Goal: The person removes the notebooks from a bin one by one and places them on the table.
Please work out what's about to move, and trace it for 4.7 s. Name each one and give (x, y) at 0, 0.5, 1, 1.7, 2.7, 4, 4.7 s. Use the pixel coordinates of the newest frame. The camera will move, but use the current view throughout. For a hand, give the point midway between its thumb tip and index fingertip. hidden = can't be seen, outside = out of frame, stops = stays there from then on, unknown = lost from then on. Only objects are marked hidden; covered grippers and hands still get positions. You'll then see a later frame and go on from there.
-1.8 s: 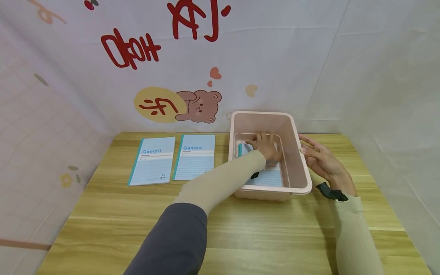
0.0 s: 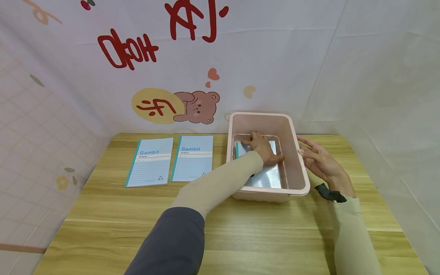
light blue Gambit notebook: (257, 166) (260, 163) (260, 160) (261, 154) (262, 138) (209, 143) (160, 160)
left hand: (274, 148) (278, 146) (281, 145) (285, 133) (291, 108) (230, 112) (177, 131)

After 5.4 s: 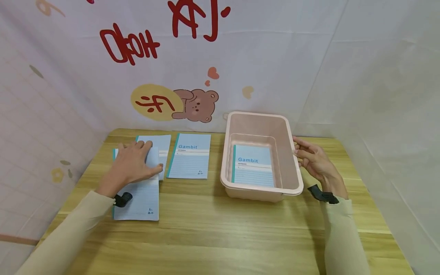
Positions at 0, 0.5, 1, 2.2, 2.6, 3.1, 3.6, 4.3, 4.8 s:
light blue Gambit notebook: (136, 183) (132, 205) (130, 216) (127, 221) stops
left hand: (155, 157) (156, 178) (157, 188) (167, 161) (183, 149) (217, 129) (251, 117) (270, 123) (274, 132)

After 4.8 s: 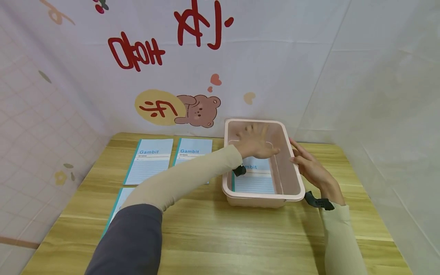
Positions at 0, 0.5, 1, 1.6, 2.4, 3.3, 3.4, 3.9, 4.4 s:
light blue Gambit notebook: (252, 173) (252, 173) (252, 173) (252, 172) (253, 167) (253, 160) (254, 158) (255, 150) (255, 136)
left hand: (275, 137) (272, 148) (270, 154) (268, 161) (269, 150) (273, 143) (275, 141) (276, 131) (275, 109)

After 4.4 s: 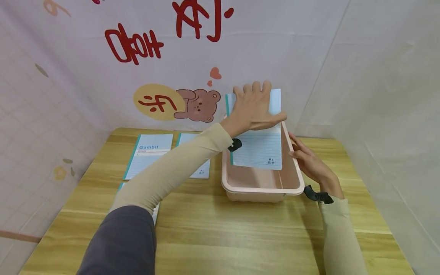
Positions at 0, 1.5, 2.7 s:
light blue Gambit notebook: (255, 131) (180, 162) (183, 212)
left hand: (276, 104) (196, 135) (206, 188)

